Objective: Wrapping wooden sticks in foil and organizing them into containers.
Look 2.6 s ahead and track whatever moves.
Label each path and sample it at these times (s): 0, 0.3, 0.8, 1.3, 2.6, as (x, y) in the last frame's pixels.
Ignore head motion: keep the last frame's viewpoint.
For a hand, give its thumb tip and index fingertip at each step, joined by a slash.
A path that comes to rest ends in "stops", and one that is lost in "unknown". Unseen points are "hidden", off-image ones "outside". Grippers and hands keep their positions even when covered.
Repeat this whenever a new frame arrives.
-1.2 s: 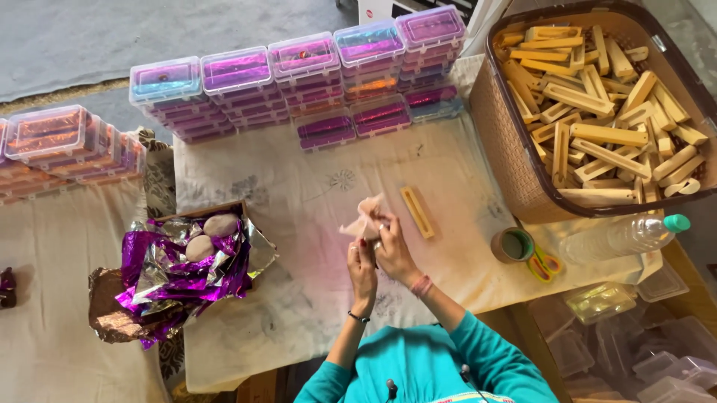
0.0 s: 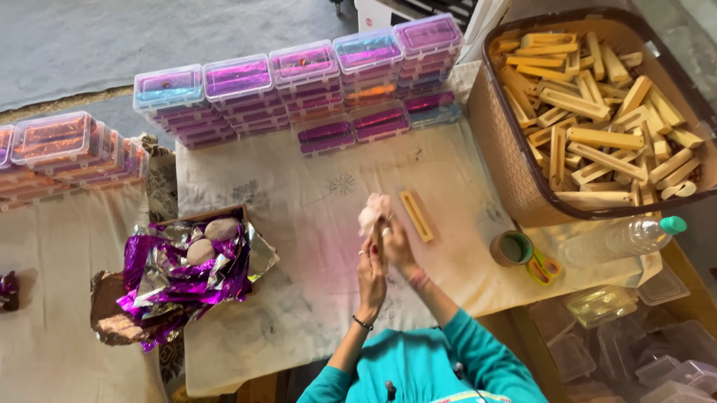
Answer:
pale pink cloth: (374, 214) (358, 240) (359, 226) (363, 222) (398, 197)
slotted wooden stick: (376, 238) (356, 222) (367, 214) (375, 219) (383, 220)
left hand: (373, 248)/(374, 233) (344, 243)/(360, 238) (364, 237)/(367, 236) (369, 238)/(364, 232) (363, 213)/(368, 204)
right hand: (382, 222)/(376, 208) (365, 256)/(352, 241) (376, 233)/(377, 208) (378, 228)/(372, 221) (419, 201)/(406, 188)

